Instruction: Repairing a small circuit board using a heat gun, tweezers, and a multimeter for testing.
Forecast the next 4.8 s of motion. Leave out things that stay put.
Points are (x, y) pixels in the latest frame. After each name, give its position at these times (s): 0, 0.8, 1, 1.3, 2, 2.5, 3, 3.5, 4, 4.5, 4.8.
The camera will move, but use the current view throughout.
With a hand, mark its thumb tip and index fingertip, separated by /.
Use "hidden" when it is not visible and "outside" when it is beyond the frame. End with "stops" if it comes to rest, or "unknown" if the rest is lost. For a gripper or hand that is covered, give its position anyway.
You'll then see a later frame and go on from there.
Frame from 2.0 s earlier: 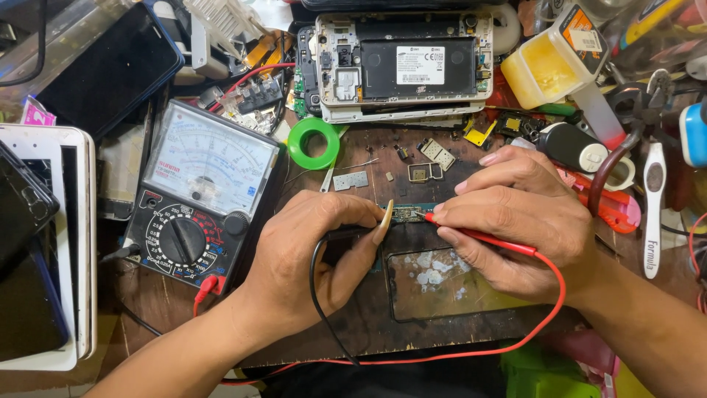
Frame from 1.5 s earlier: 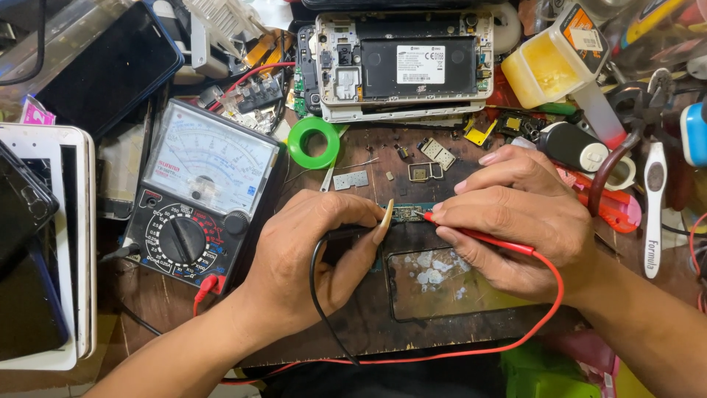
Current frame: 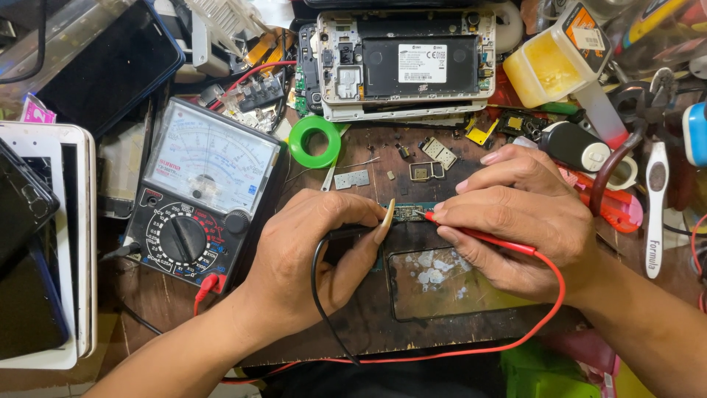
red multimeter probe: (483, 237) (482, 238) (483, 238) (487, 238) (512, 227) (495, 234) (491, 229) stops
right hand: (443, 223)/(439, 220) (442, 227)/(438, 221) (441, 226)/(438, 220) (446, 226)/(440, 221) (472, 215)/(465, 203) (452, 230)/(448, 224) (450, 221)/(447, 220) stops

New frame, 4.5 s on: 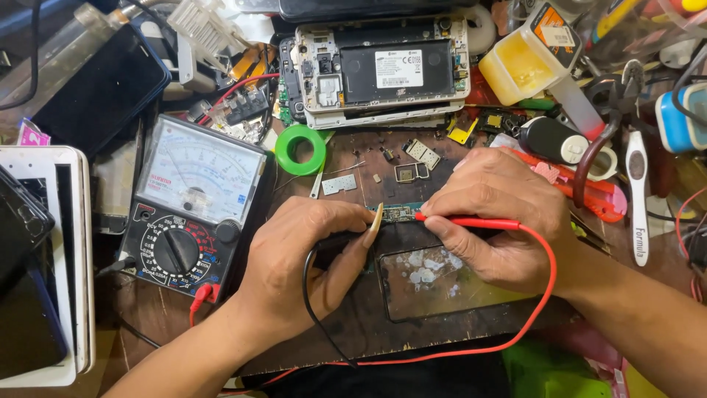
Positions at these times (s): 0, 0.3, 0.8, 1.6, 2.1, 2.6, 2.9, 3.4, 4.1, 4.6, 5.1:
red multimeter probe: (468, 221) (469, 222) (468, 221) (467, 220) (467, 219) (469, 219) (473, 223) (485, 233) (469, 222) (467, 213) (470, 218)
right hand: (428, 220)/(427, 219) (427, 218)/(427, 217) (426, 217)/(427, 219) (425, 217)/(427, 219) (430, 213)/(432, 215) (431, 213)/(433, 216) (435, 216)/(436, 217) (445, 230)/(451, 230) (433, 218)/(438, 221) (426, 209)/(427, 207) (427, 212)/(426, 214)

